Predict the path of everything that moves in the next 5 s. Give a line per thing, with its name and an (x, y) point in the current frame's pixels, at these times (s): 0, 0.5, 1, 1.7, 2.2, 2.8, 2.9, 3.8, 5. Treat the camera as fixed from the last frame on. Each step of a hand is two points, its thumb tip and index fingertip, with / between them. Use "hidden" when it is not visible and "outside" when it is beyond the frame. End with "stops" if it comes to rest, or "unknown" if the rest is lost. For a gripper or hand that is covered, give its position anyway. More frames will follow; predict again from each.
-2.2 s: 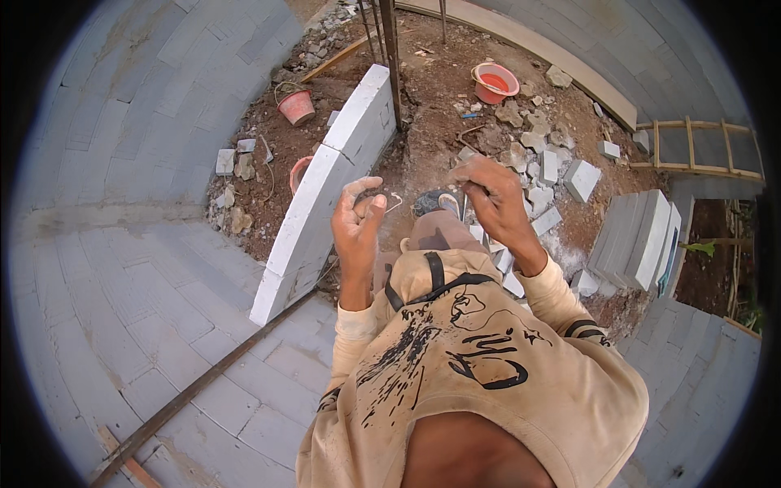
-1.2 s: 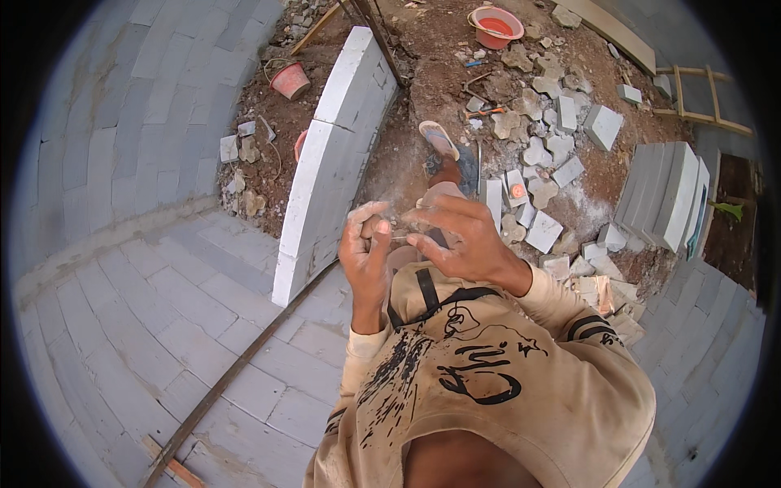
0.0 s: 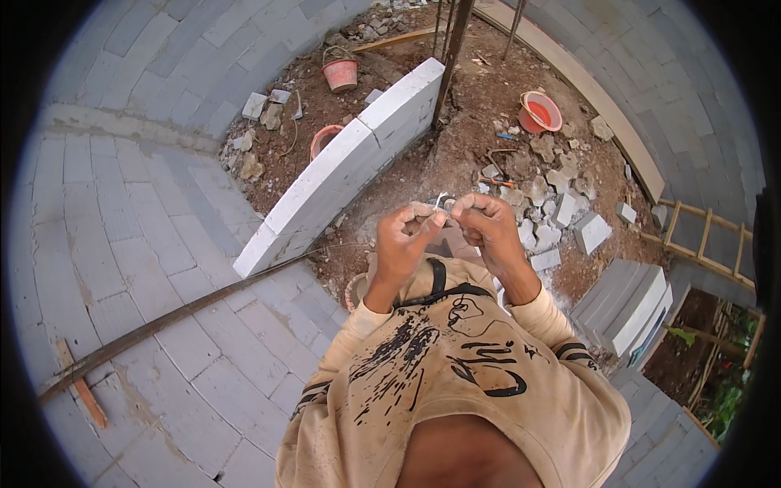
thin white string line: (439, 204) (429, 206) (437, 212) (438, 219) (451, 227) (459, 219) (458, 219) (447, 224) (454, 207)
left hand: (443, 216)/(440, 217) (434, 210)/(423, 209) (438, 218)/(434, 210) (443, 221)/(441, 223) (457, 235)/(452, 234) (457, 232)/(449, 222) (458, 232)/(450, 222) (448, 234)/(433, 234) (446, 210)/(446, 206)
right hand: (457, 214)/(455, 214) (464, 209)/(444, 204) (464, 223)/(451, 211) (459, 225)/(459, 218) (474, 237)/(475, 224) (495, 219)/(487, 206) (492, 219)/(484, 206) (473, 227)/(459, 212) (479, 208)/(479, 195)

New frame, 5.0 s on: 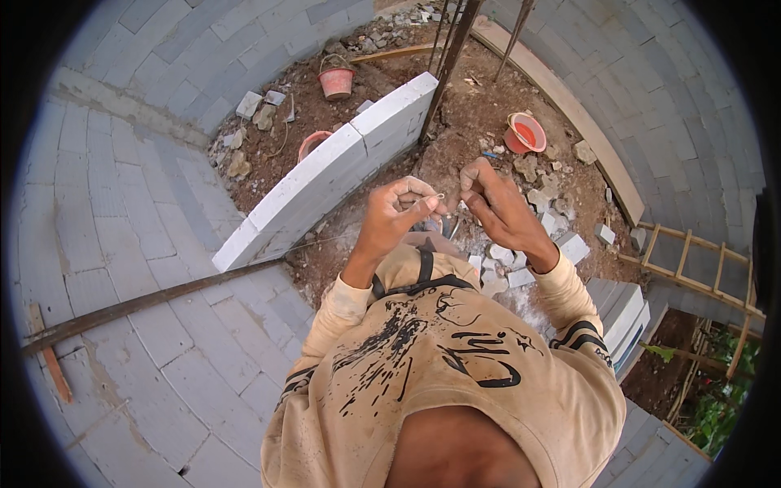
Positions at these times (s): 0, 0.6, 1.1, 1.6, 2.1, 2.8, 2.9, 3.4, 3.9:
thin white string line: (442, 196) (441, 204) (430, 199) (416, 180) (437, 186) (442, 199) (442, 199) (437, 206) (440, 206)
left hand: (434, 199)/(434, 197) (439, 203)/(439, 200) (432, 204)/(434, 202) (405, 179)/(406, 183) (425, 186)/(424, 190) (435, 202)/(434, 194) (432, 202)/(431, 188) (431, 211)/(433, 193) (426, 213)/(432, 199)
right hand: (466, 197)/(467, 185) (459, 209)/(465, 195) (456, 213)/(436, 186) (427, 196)/(428, 175) (442, 198)/(451, 183) (455, 209)/(459, 195) (456, 212)/(460, 195) (444, 213)/(443, 208) (458, 193)/(462, 196)

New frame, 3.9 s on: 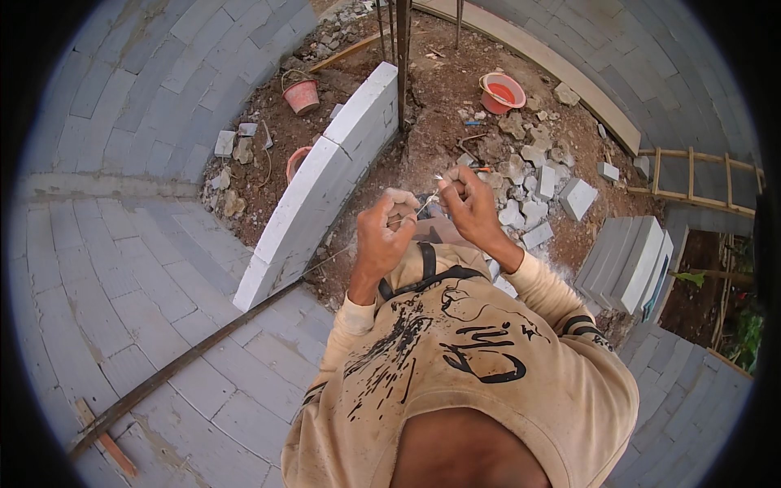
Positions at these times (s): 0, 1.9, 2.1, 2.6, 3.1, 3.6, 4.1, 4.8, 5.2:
thin white string line: (423, 205) (436, 60) (439, 55) (431, 69) (369, 81) (372, 50) (386, 39) (376, 100) (380, 100)
left hand: (410, 217)/(413, 202) (433, 61)/(436, 72) (437, 60)/(438, 72) (430, 70)/(427, 77) (371, 84)/(369, 89) (374, 53)/(369, 55) (388, 46)/(385, 44) (407, 54)/(400, 50) (422, 59)/(398, 56)
right hand: (439, 187)/(444, 188) (451, 64)/(451, 65) (453, 55)/(451, 50) (464, 71)/(454, 66) (424, 58)/(415, 54) (412, 32)/(409, 35) (396, 38)/(395, 48) (431, 46)/(432, 45) (428, 42)/(429, 39)

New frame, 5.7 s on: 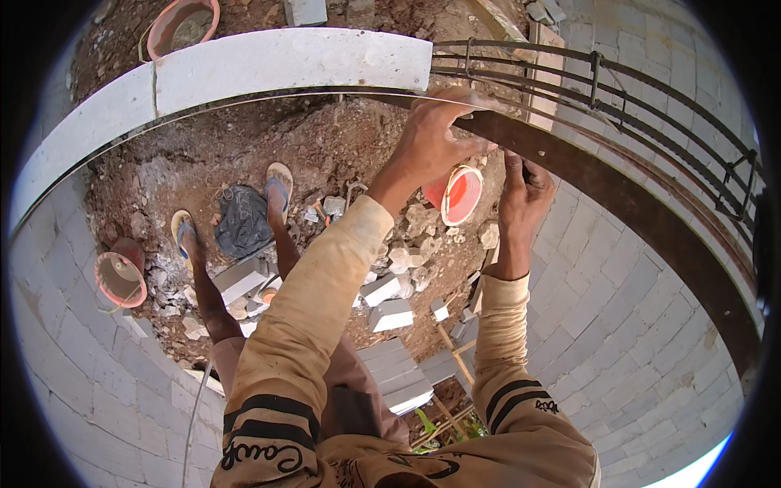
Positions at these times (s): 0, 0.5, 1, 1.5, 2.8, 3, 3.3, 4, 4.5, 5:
thin white string line: (317, 94) (290, 103) (284, 100) (227, 109) (236, 105) (233, 107) (232, 105) (250, 100) (239, 106) (162, 125)
left hand: (482, 143)/(486, 102) (462, 229)/(457, 206) (464, 179)/(457, 181) (508, 74)/(496, 60) (489, 144)/(512, 112) (486, 142)/(508, 114) (484, 144)/(496, 109) (511, 106)/(509, 97) (516, 112)/(522, 109) (485, 139)/(523, 121)
right hand: (511, 149)/(505, 150) (494, 152)/(486, 146) (483, 149)/(468, 141) (508, 133)/(496, 125) (496, 167)/(497, 156) (498, 174)/(495, 165) (491, 177)/(490, 164) (475, 165)/(509, 155) (495, 155)/(528, 129) (497, 156)/(520, 144)

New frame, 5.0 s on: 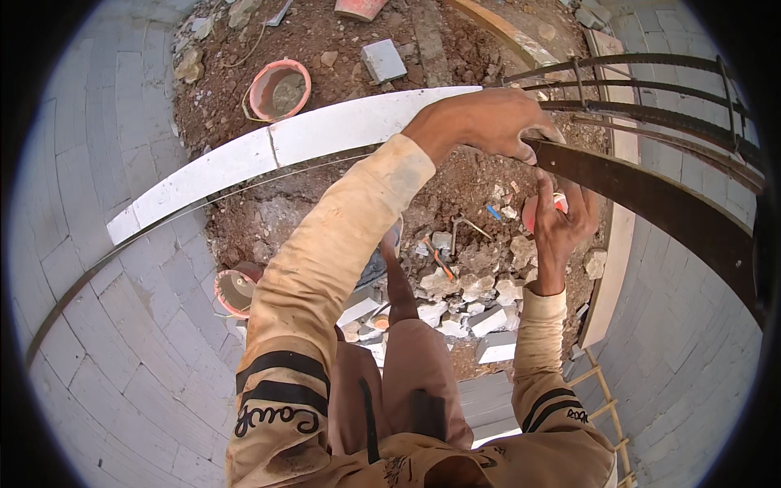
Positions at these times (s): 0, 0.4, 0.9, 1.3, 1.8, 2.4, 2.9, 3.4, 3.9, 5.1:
thin white string line: (287, 174) (260, 183) (248, 179) (248, 179) (248, 179) (248, 179) (180, 231) (140, 269) (120, 265) (118, 240)
left hand: (526, 163)/(557, 140) (540, 155)/(565, 142) (471, 203)/(470, 161) (363, 193)/(345, 151) (273, 229)/(258, 212) (105, 312)/(108, 301) (93, 286)/(95, 279) (88, 290)/(90, 288) (87, 291)/(90, 287) (127, 293)/(131, 286)
right hand: (541, 176)/(558, 162) (545, 168)/(559, 157) (560, 176)/(572, 169) (527, 200)/(533, 195) (474, 211)/(474, 205) (195, 249)/(197, 245) (97, 268)/(98, 259) (89, 273)/(91, 271) (88, 272)/(87, 271) (283, 273)/(291, 263)

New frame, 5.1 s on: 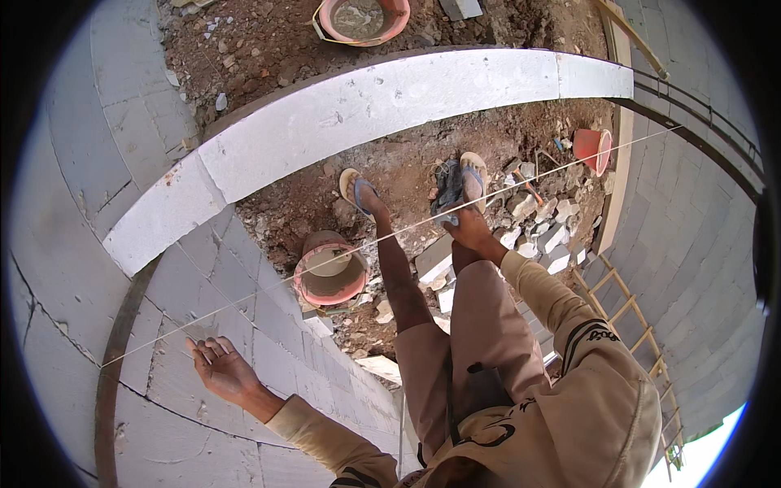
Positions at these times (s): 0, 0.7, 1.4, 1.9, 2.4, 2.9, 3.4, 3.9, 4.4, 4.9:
left hand: (193, 354)/(189, 336) (362, 294)/(356, 283) (423, 177)/(407, 177) (422, 190)/(417, 194) (426, 224)/(419, 221) (412, 260)/(407, 256) (410, 278)/(409, 269) (376, 301)/(377, 290) (373, 307)/(374, 297) (389, 304)/(389, 296)
right hand: (443, 224)/(445, 210) (510, 242)/(512, 239) (495, 237)/(485, 235) (440, 210)/(432, 206) (465, 256)/(462, 256) (482, 211)/(477, 206) (433, 221)/(439, 226) (420, 250)/(421, 243) (375, 254)/(374, 251) (483, 245)/(485, 243)

